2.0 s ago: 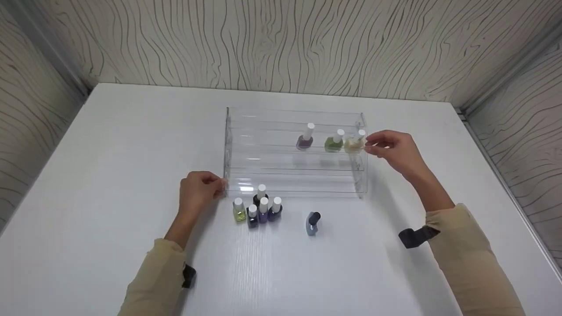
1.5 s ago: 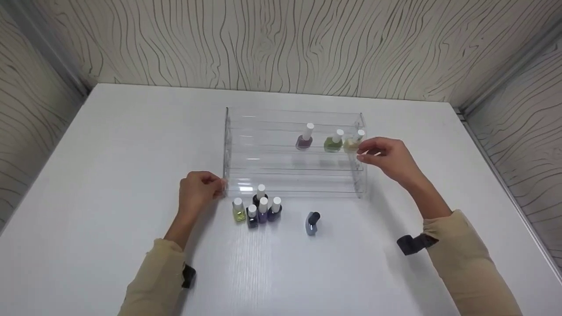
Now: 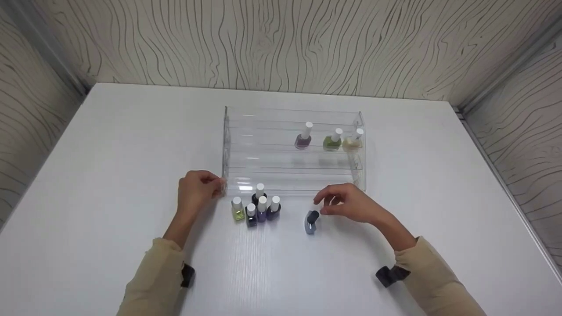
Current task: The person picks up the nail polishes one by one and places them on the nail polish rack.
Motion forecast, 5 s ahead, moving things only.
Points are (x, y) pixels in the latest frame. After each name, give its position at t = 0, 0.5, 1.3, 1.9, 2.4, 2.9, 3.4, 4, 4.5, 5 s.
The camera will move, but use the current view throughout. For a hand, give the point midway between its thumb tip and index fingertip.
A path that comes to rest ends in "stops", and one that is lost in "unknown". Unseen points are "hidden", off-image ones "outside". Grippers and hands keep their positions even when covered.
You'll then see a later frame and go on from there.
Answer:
light blue nail polish with black cap: (311, 222) (311, 222) (311, 224) (311, 222) (310, 220) (313, 207) (313, 194) (312, 177) (309, 165) (307, 156)
right hand: (325, 215) (320, 222) (319, 227) (321, 225) (321, 221) (323, 211) (324, 197) (322, 181) (319, 169) (316, 160)

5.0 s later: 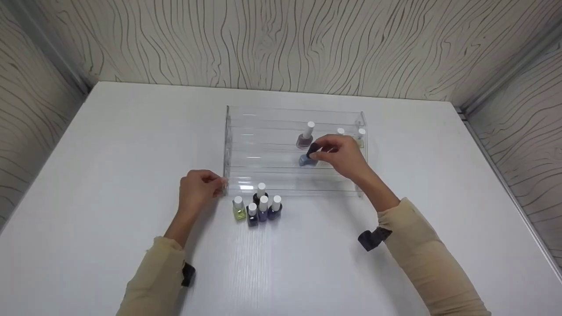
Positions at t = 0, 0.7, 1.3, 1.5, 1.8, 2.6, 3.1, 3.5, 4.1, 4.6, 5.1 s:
right hand: (318, 160) (316, 164) (315, 165) (315, 166) (317, 167) (320, 177) (315, 184) (306, 194) (290, 205) (283, 211) (282, 212)

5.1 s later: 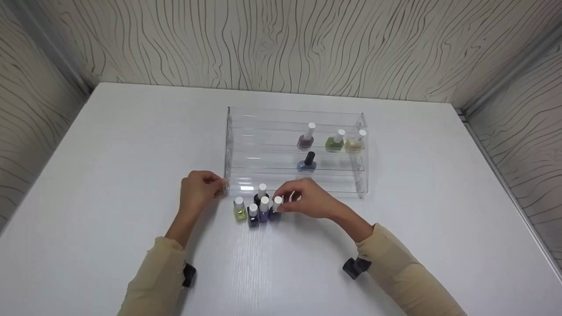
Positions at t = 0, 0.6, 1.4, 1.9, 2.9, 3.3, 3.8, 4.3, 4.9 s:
navy nail polish with white cap: (276, 208) (277, 208) (281, 207) (287, 200) (320, 174) (334, 162) (342, 154) (339, 157) (337, 161)
right hand: (283, 212) (283, 211) (288, 210) (295, 204) (329, 178) (344, 166) (352, 158) (348, 160) (346, 164)

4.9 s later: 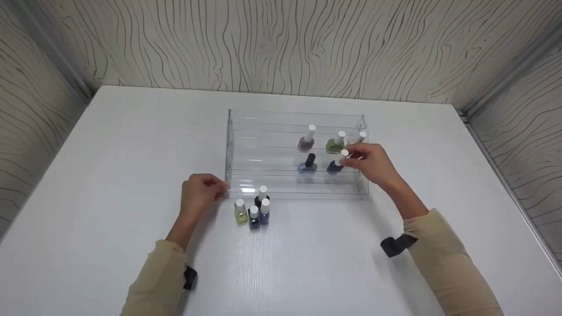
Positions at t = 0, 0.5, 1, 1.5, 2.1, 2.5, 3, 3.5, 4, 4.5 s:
right hand: (346, 166) (347, 166) (348, 166) (353, 171) (346, 186) (333, 192) (316, 200) (300, 206) (285, 213) (278, 215)

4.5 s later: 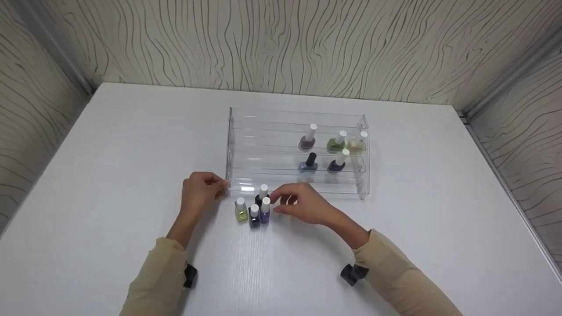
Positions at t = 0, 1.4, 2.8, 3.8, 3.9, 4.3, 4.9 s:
purple nail polish with white cap: (265, 211) (268, 214) (273, 212) (320, 190) (326, 188) (342, 176) (357, 164)
right hand: (279, 214) (274, 217) (279, 216) (330, 194) (335, 192) (351, 181) (367, 168)

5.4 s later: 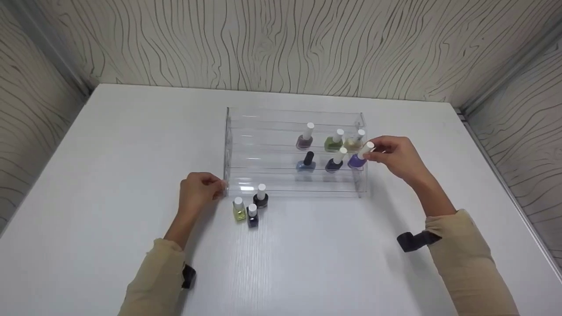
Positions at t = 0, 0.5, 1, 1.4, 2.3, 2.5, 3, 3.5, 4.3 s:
right hand: (370, 160) (368, 163) (367, 165) (367, 165) (375, 171) (370, 175) (351, 186) (331, 192) (308, 201)

